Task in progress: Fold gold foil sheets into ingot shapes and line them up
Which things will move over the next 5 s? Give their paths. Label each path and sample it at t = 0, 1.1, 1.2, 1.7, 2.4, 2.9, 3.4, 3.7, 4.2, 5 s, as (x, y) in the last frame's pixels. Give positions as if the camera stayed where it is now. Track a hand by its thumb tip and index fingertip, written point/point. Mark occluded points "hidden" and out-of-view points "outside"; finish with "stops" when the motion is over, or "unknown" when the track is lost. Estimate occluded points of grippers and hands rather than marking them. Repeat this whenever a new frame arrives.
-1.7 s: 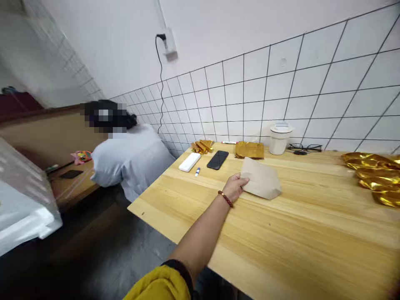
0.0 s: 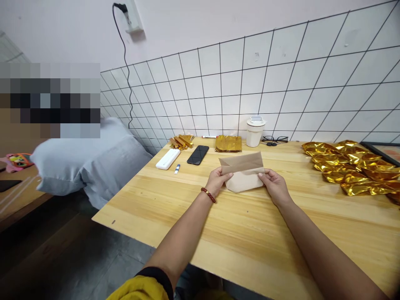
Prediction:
gold foil sheet with tan paper backing: (243, 172) (240, 171) (241, 170) (239, 170) (244, 174) (244, 175) (244, 177) (245, 179) stops
left hand: (235, 174)/(232, 169) (229, 167)/(227, 166) (230, 169)/(229, 167) (229, 168)/(225, 163) (234, 177)/(232, 166) (231, 170)/(225, 163) (234, 177)/(232, 171) (234, 179)/(232, 172) (231, 182)/(231, 167) (234, 181)/(232, 167)
right hand: (257, 173)/(257, 172) (259, 181)/(255, 174) (257, 182)/(253, 173) (252, 183)/(254, 163) (257, 175)/(255, 174) (257, 174)/(255, 171) (255, 176)/(257, 171) (254, 178)/(257, 171) (254, 181)/(254, 172) (252, 183)/(255, 167)

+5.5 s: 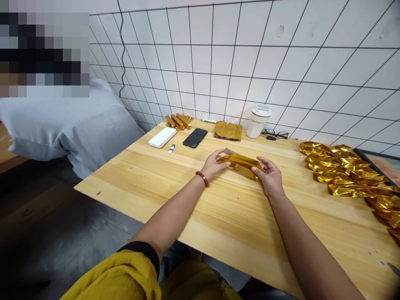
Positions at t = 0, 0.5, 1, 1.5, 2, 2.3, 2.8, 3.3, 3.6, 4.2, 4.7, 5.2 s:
gold foil sheet with tan paper backing: (241, 163) (241, 164) (243, 158) (238, 158) (239, 157) (239, 158) (240, 158) (239, 155) (239, 159) (240, 163) (239, 167) (236, 168)
left hand: (234, 164)/(226, 149) (236, 167)/(232, 158) (237, 165)/(233, 159) (239, 166)/(235, 166) (230, 156)/(228, 158) (228, 156)/(226, 159) (230, 160)/(227, 160) (224, 148)/(228, 155) (231, 161)/(229, 159) (234, 163)/(231, 159) (229, 167)/(226, 149) (250, 194)/(247, 172)
right hand: (251, 168)/(256, 157) (250, 168)/(254, 159) (251, 168)/(254, 162) (244, 171)/(245, 167) (247, 168)/(249, 162) (249, 168)/(251, 161) (254, 167)/(258, 153) (254, 168)/(254, 164) (256, 169)/(254, 165) (251, 166)/(252, 166) (249, 169)/(249, 172) (248, 171)/(248, 174)

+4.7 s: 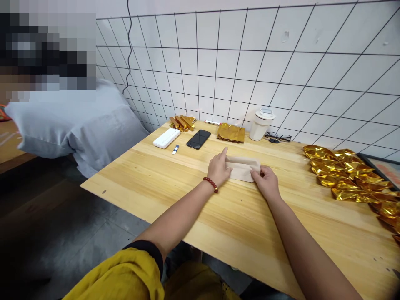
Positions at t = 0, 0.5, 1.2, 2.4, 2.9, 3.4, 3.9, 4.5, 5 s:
gold foil sheet with tan paper backing: (242, 168) (239, 170) (239, 172) (251, 188) (246, 186) stops
left hand: (233, 169)/(230, 150) (253, 196)/(250, 174) (252, 194)/(240, 169) (254, 203)/(245, 181) (252, 202)/(245, 181) (250, 211)/(245, 182) (251, 207)/(246, 184) stops
right hand: (252, 171)/(252, 173) (250, 173)/(251, 176) (238, 178)/(238, 167) (257, 196)/(259, 182) (249, 188)/(250, 177) stops

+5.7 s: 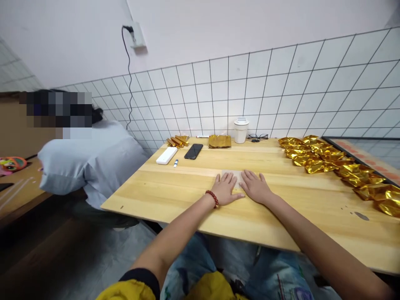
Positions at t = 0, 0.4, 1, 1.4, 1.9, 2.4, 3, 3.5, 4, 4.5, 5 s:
right hand: (241, 182)/(241, 173) (235, 178)/(234, 169) (244, 178)/(247, 164) (232, 188)/(234, 173) (239, 180)/(243, 169) (233, 185)/(233, 172) (233, 187)/(234, 172) (233, 185)/(234, 172) (238, 181)/(243, 168) (232, 189)/(233, 173) (238, 183)/(242, 170)

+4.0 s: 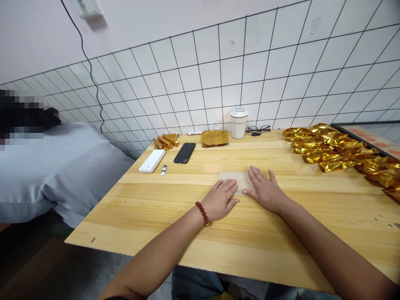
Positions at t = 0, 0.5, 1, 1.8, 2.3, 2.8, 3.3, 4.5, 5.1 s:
left hand: (239, 201)/(239, 187) (237, 200)/(238, 184) (240, 199)/(232, 181) (240, 202)/(240, 184) (240, 202)/(238, 184) (241, 201)/(237, 182) (239, 199)/(231, 181) (245, 210)/(241, 185) (243, 207)/(233, 181)
right hand: (242, 189)/(245, 171) (235, 202)/(234, 179) (242, 191)/(244, 173) (237, 205)/(232, 179) (241, 193)/(244, 174) (237, 208)/(231, 180) (236, 200)/(234, 179) (241, 194)/(237, 177) (243, 189)/(245, 171)

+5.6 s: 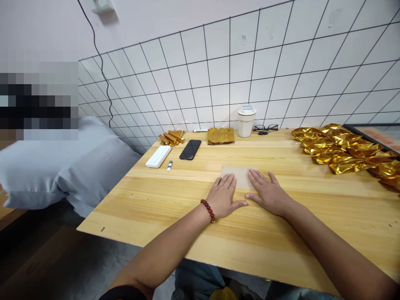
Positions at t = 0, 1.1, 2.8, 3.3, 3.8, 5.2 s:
left hand: (249, 203)/(238, 179) (248, 201)/(235, 178) (242, 197)/(236, 178) (245, 198)/(235, 177) (245, 198)/(233, 175) (234, 169)/(231, 172)
right hand: (245, 194)/(245, 173) (246, 190)/(250, 174) (221, 244)/(208, 210) (237, 186)/(239, 170) (249, 176)/(253, 164) (249, 164)/(259, 155)

